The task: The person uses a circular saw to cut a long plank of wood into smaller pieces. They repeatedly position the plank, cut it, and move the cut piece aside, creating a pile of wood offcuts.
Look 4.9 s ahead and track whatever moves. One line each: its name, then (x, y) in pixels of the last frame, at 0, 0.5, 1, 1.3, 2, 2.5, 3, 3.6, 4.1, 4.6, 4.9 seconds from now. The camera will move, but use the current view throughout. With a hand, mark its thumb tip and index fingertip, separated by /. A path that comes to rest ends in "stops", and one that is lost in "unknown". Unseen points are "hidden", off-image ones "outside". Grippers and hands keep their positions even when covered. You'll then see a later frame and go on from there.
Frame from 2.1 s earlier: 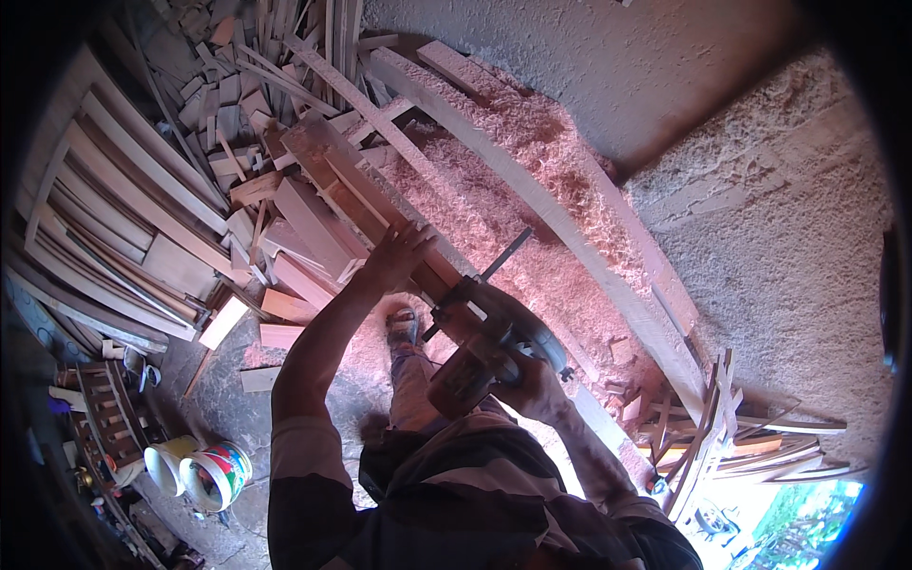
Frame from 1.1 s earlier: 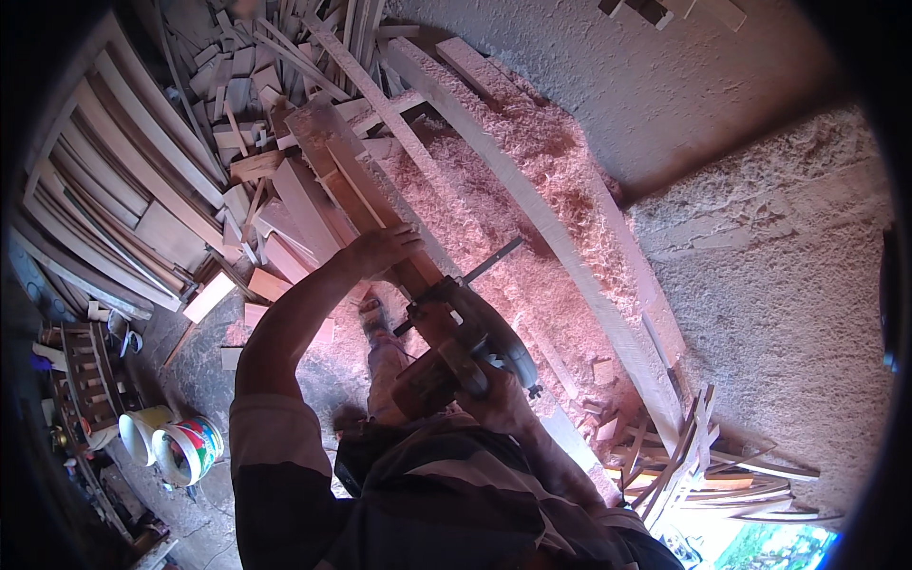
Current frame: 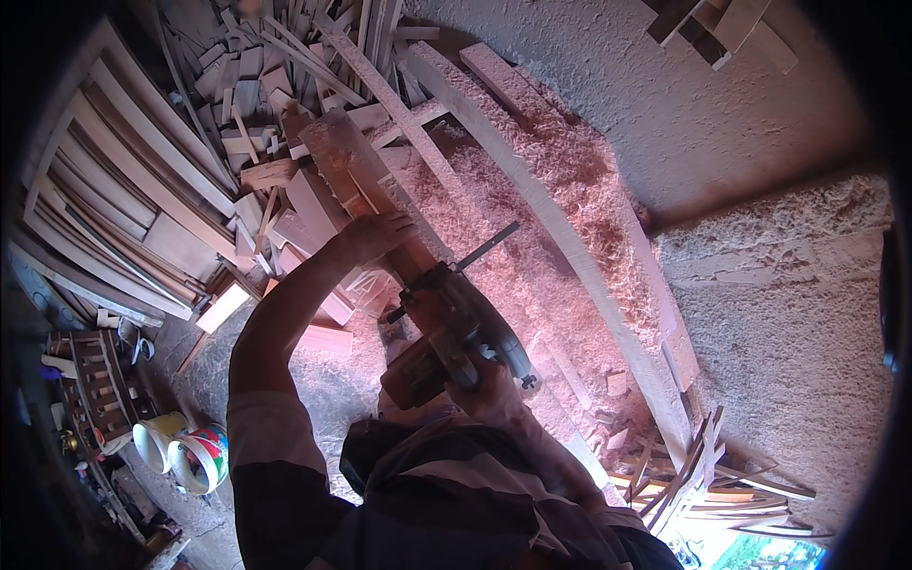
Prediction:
handheld circular saw: (447, 328) (432, 302) (412, 276) (399, 260) (387, 235) (366, 210) (355, 188) (342, 174) (311, 133) (430, 179) (576, 342)
short orange-brown wooden plank: (385, 231) (382, 224) (375, 215) (370, 209) (334, 206) stops
left hand: (386, 262)/(415, 227) (374, 248)/(403, 212) (360, 233)/(388, 195) (353, 218)/(379, 178) (308, 274)/(334, 266) (295, 251)/(323, 239) (285, 230)/(309, 218) (273, 216)/(297, 204) (243, 178)/(262, 167) (327, 207)/(348, 194) (507, 351)/(513, 319)
right hand: (451, 384)/(456, 353) (430, 360)/(435, 331) (405, 330)/(413, 305) (390, 313)/(402, 287) (357, 275)/(366, 252) (341, 249)/(352, 229) (328, 226)/(337, 207) (312, 205)/(322, 189) (283, 157)/(288, 140) (385, 220)/(402, 187) (541, 366)/(553, 354)

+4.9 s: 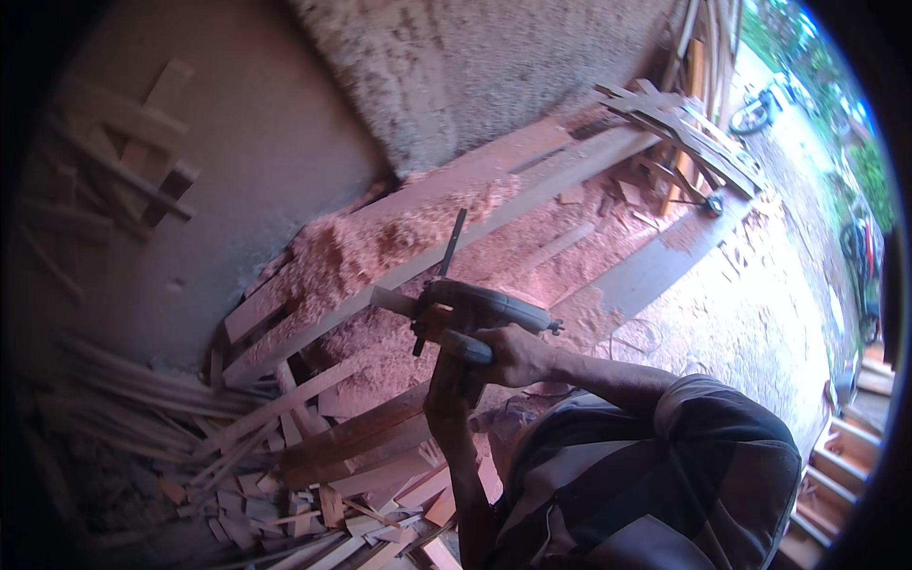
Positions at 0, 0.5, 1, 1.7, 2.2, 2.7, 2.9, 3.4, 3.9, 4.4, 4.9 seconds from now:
handheld circular saw: (470, 321) (629, 267) (633, 276) (638, 264) (637, 262) (641, 266) (640, 275) (633, 279) stops
short orange-brown wooden plank: (363, 442) (363, 442) (363, 442) (420, 448) (472, 487) (441, 494) (456, 508) stops
short orange-brown wooden plank: (449, 217) (449, 217) (449, 217) (449, 217) (449, 217) (449, 217) (449, 217) (449, 217) (436, 212) (435, 232) (425, 241)
left hand: (467, 393)/(447, 372) (614, 326)/(589, 300) (512, 342)/(474, 323) (428, 451)/(407, 456) (464, 492)/(458, 495) (415, 483)/(409, 502) (386, 416)/(377, 421) (514, 194)/(491, 172) (493, 238)/(488, 190) (460, 206)/(415, 232) (466, 236)/(412, 248)
right hand: (479, 374)/(474, 355) (621, 304)/(620, 283) (618, 319)/(621, 296) (621, 305)/(624, 280) (628, 294)/(629, 277) (634, 300)/(636, 285) (629, 307)/(640, 282) (615, 326)/(619, 298) stops

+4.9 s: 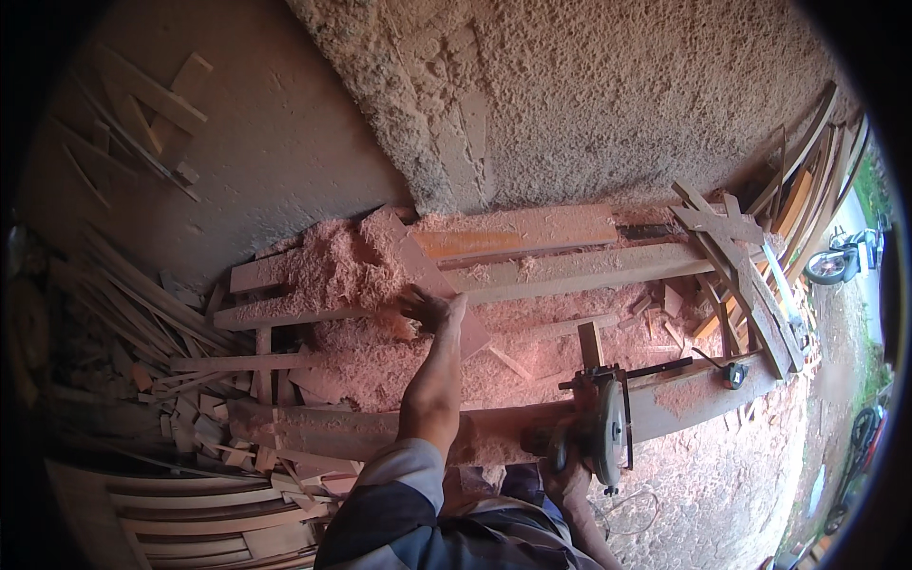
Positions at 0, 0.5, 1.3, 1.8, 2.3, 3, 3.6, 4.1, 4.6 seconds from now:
handheld circular saw: (594, 427) (596, 420) (594, 420) (597, 423) (570, 429) (406, 482) (406, 473) stops
short orange-brown wooden plank: (425, 282) (372, 318) (360, 444) (331, 426) (334, 433) (322, 451) stops
left hand: (463, 296)/(407, 286) (356, 351)/(369, 316) (376, 430)/(353, 445) (335, 419)/(317, 433) (324, 426)/(300, 437) (375, 464)/(337, 427) (374, 449)/(349, 420) stops
right hand: (546, 461)/(568, 435) (552, 457)/(578, 430) (569, 443)/(588, 418) (566, 445)/(584, 417) (573, 454)/(573, 423) (444, 510)/(421, 486) (434, 507)/(422, 481) stops

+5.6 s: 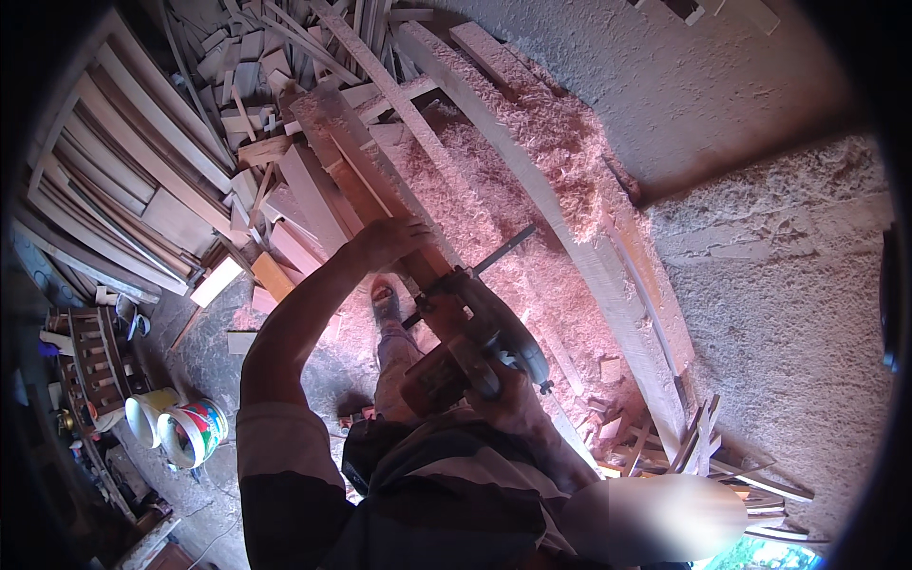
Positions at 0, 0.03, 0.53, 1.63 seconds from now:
handheld circular saw: (473, 339) (472, 338) (452, 310) (419, 264)
short orange-brown wooden plank: (385, 219) (385, 219) (380, 206) (369, 186)
left hand: (406, 257)/(431, 235) (406, 253)/(430, 235) (391, 231)/(416, 212) (368, 213)/(394, 182)
right hand: (471, 392)/(477, 368) (470, 390)/(476, 366) (451, 366)/(456, 337) (413, 319)/(421, 288)

